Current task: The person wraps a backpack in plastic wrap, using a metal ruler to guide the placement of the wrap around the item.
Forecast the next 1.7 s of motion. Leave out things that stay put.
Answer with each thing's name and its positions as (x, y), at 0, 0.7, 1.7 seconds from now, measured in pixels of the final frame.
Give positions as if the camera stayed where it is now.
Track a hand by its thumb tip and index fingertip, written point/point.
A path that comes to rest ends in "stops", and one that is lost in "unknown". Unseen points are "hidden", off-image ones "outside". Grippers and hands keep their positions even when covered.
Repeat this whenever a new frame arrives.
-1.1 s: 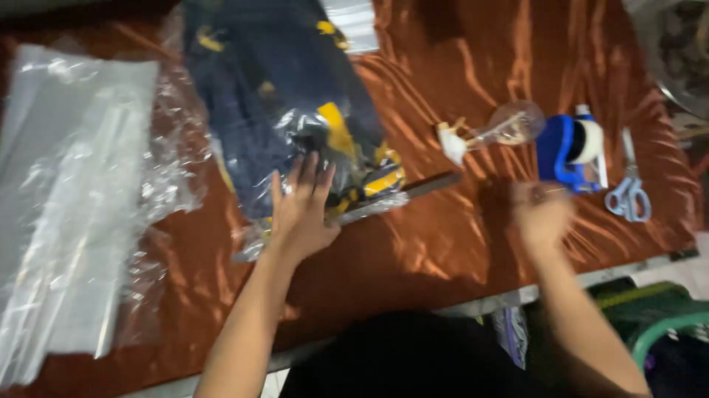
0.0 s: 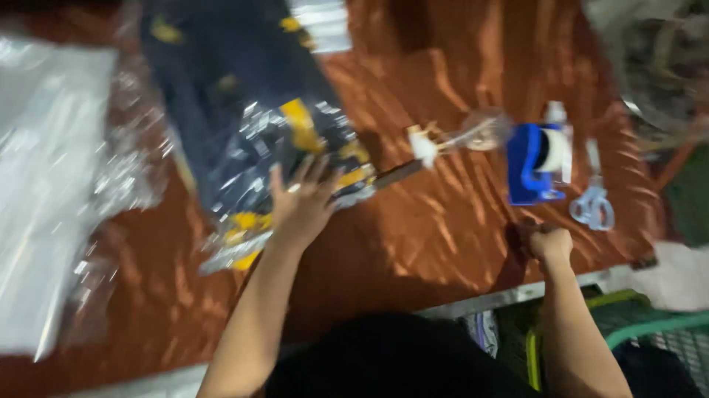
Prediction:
small piece of clear tape: hidden (368, 210) (562, 202)
right hand: (530, 224)/(539, 230) (370, 210)/(384, 214) (564, 206)/(556, 209)

